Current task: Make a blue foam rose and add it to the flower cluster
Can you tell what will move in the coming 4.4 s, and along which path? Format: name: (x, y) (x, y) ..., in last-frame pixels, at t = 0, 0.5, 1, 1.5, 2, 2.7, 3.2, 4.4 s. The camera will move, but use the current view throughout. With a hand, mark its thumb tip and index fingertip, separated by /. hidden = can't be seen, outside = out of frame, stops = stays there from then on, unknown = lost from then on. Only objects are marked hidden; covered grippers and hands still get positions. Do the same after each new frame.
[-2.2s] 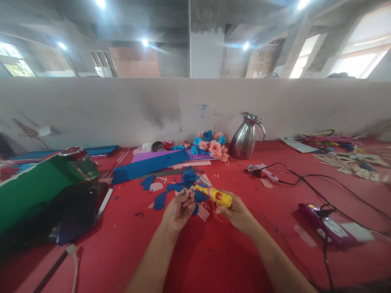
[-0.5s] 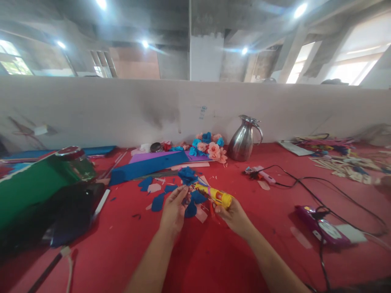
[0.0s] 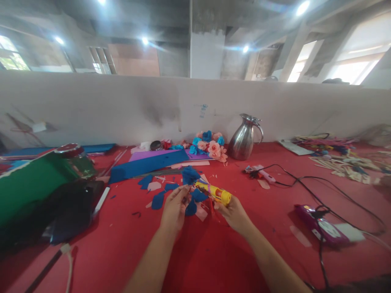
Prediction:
yellow hot glue gun: (218, 194) (219, 194) (219, 193) (220, 194) (237, 185) (249, 195) stops
right hand: (211, 203)/(210, 199) (212, 202)/(210, 198) (212, 202)/(213, 199) (212, 203)/(212, 199) (231, 190)/(236, 192) (191, 182)/(187, 184) (196, 185)/(194, 186) (197, 186)/(197, 186)

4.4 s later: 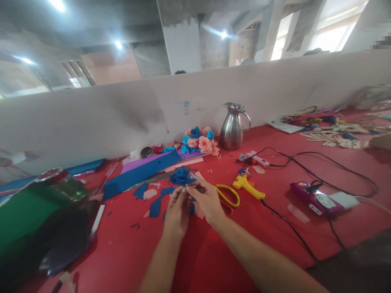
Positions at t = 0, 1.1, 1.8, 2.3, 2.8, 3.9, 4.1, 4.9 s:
blue foam rose: (181, 177) (180, 176) (179, 184) (177, 187) (169, 188) (164, 191) (165, 191) (169, 192)
scissors with yellow and red handles: (224, 192) (224, 192) (224, 192) (224, 192) (210, 189) (196, 206) (196, 206) (199, 205)
left hand: (187, 190)/(184, 189) (186, 190)/(184, 188) (189, 193)/(184, 193) (186, 192)/(184, 193) (178, 191)/(176, 190) (171, 194)/(169, 202) (171, 194)/(171, 203) (175, 193)/(173, 198)
right hand: (187, 188)/(188, 188) (187, 188)/(186, 186) (186, 193)/(185, 197) (193, 192)/(191, 198) (220, 204)/(213, 194) (200, 216)/(191, 208) (201, 220)/(190, 211) (194, 216)/(192, 205)

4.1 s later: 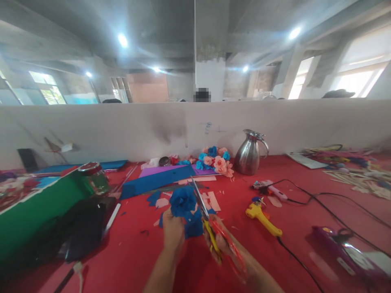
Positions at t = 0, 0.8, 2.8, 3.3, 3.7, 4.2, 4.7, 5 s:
blue foam rose: (183, 201) (187, 202) hidden (199, 204) (201, 207) (196, 203) (201, 206) (202, 207)
scissors with yellow and red handles: (211, 224) (213, 224) (239, 224) stops
right hand: (218, 237)/(205, 227) (211, 233)/(207, 222) (205, 213)/(195, 204) (209, 203)/(207, 209) (209, 205)/(209, 210) (221, 190)/(212, 201) (211, 198)/(204, 202) (212, 204)/(205, 198)

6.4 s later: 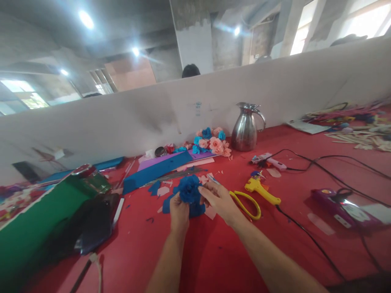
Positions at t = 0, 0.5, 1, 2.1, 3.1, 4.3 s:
blue foam rose: (190, 189) (187, 188) (187, 190) (185, 179) (192, 180) (160, 179)
left hand: (193, 192)/(193, 198) (190, 194)/(190, 197) (189, 194)/(189, 195) (193, 192)/(191, 191) (199, 192)/(199, 193) (174, 185)/(169, 188)
right hand: (199, 188)/(202, 198) (196, 196)/(199, 202) (204, 190)/(203, 194) (198, 191)/(198, 193) (202, 190)/(200, 188) (200, 195)/(197, 194)

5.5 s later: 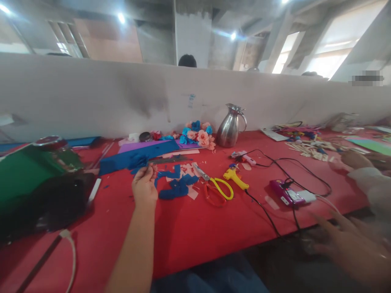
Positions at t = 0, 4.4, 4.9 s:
right hand: (307, 226)/(307, 221) (186, 170)/(185, 173) (186, 170)/(185, 174)

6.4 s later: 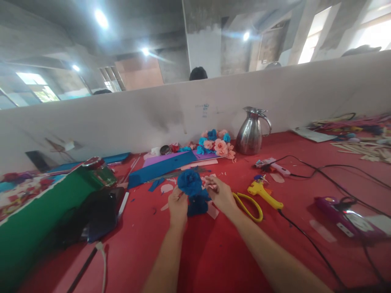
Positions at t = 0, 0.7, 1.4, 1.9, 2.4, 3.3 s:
blue foam rose: hidden (194, 176) (200, 180) (200, 189) (198, 184) (193, 183)
right hand: (206, 186)/(204, 180) (199, 190)/(197, 189) (202, 186)/(200, 188) (205, 192)/(201, 192) (204, 191)/(201, 189) (201, 192)/(197, 191)

